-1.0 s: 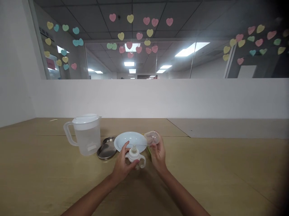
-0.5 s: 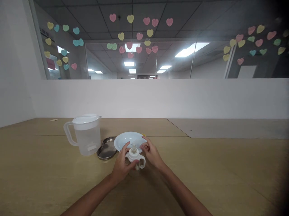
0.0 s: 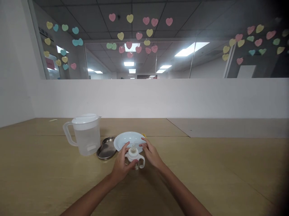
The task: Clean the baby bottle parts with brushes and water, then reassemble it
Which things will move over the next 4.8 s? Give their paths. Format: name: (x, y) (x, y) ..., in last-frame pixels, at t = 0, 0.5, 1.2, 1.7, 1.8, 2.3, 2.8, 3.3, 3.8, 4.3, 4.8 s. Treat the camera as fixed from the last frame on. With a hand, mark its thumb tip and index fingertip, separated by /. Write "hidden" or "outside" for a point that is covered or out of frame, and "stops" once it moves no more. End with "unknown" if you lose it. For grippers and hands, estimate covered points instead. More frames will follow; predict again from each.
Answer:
white screw collar ring: (133, 152) (134, 153) (134, 152) (134, 152) (134, 152) (132, 153) (138, 145) (150, 134) (143, 140) (140, 145) (140, 144)
clear silicone nipple: (133, 149) (134, 148) (133, 148) (134, 148) (134, 147) (132, 151) (138, 143) (155, 135) (143, 139) (139, 143) (139, 142)
left hand: (136, 159)/(129, 143) (138, 164)/(127, 140) (137, 163)/(125, 138) (137, 162)/(124, 138) (137, 162)/(124, 138) (136, 161)/(124, 138) (137, 161)/(125, 138) stops
right hand: (144, 143)/(141, 138) (132, 156)/(133, 149) (138, 155)/(135, 141) (134, 157)/(136, 140) (135, 156)/(138, 138) (133, 159)/(133, 144) (138, 151)/(136, 138) (152, 141)/(149, 129) (142, 144)/(142, 134) (140, 148)/(139, 139) (140, 148)/(141, 139)

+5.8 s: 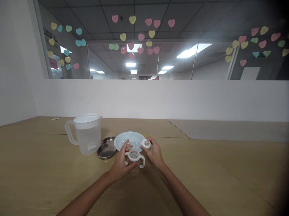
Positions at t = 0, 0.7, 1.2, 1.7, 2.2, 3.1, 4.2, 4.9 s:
white screw collar ring: (146, 144) (148, 143) (149, 142) (148, 142) (143, 144) (137, 146) stops
clear silicone nipple: (146, 143) (148, 144) (148, 145) (136, 144) (136, 144) hidden hidden hidden
translucent plastic pitcher: (88, 134) (88, 134) (88, 134) (88, 134) (88, 134) (88, 134) (88, 133) (101, 132)
left hand: (136, 162)/(128, 140) (136, 162)/(128, 141) (136, 162)/(129, 141) (136, 162)/(129, 141) (136, 161)/(129, 141) (123, 149)/(116, 136) (77, 139)/(78, 139) (82, 133)/(84, 131)
right hand: (143, 145)/(147, 142) (146, 145)/(148, 143) (148, 144)/(146, 143) (147, 146)/(142, 137) (141, 145)/(142, 140) (141, 145)/(139, 146) stops

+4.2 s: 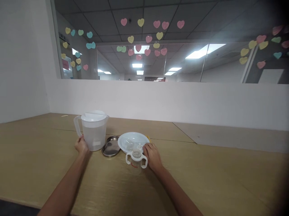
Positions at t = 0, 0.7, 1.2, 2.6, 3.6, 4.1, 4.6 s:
translucent plastic pitcher: (94, 131) (106, 131) (109, 132) (109, 133) (93, 131) stops
left hand: (83, 136)/(84, 136) (88, 130)/(90, 128) (92, 130)/(92, 127) (91, 130)/(91, 127) (82, 136)/(84, 135) unknown

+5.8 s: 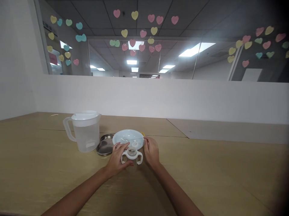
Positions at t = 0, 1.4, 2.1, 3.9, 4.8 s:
clear dome bottle cap: (126, 141) (126, 141) (126, 141) (126, 141) (127, 122)
yellow sponge brush with green handle: (144, 135) (144, 141) (155, 128) (142, 126) (141, 128)
bottle straw with white weight: hidden hidden (130, 137) (106, 146) hidden
left hand: (133, 162)/(130, 143) (128, 144)/(125, 146) (133, 130)/(133, 136) (109, 139)/(110, 138) (124, 119)/(126, 120)
right hand: (146, 140)/(143, 139) (147, 150)/(147, 153) (155, 139)/(153, 139) (148, 141)/(146, 138) (147, 142)/(145, 139)

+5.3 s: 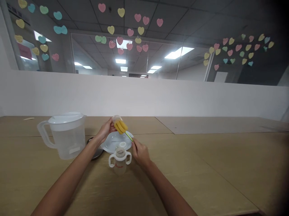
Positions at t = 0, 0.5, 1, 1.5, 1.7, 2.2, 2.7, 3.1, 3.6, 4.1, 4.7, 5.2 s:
clear dome bottle cap: (116, 121) (121, 125) (107, 117) (102, 128) (99, 132) (94, 143) stops
clear silicone nipple: hidden hidden hidden hidden hidden hidden (116, 134) (113, 123) (112, 122) hidden hidden hidden
left hand: (112, 117)/(118, 120) (125, 124)/(122, 123) (108, 120)/(107, 112) (99, 139)/(100, 135) (98, 141)/(101, 134) (119, 145)/(120, 146) (118, 137)/(119, 135) (117, 124)/(117, 122) (111, 122)/(113, 119) (96, 137)/(98, 135) (101, 138)/(101, 136) (121, 144)/(121, 145)

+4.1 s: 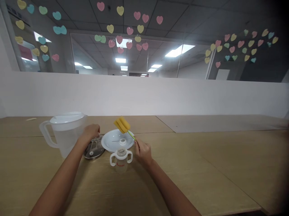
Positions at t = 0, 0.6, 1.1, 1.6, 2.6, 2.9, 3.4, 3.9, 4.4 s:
white screw collar ring: (123, 142) (123, 142) (123, 142) (122, 136) (119, 122) (109, 124) (98, 141) (98, 146) (99, 148)
left hand: (98, 136)/(99, 134) (102, 138)/(102, 136) (123, 143)/(122, 144) unknown

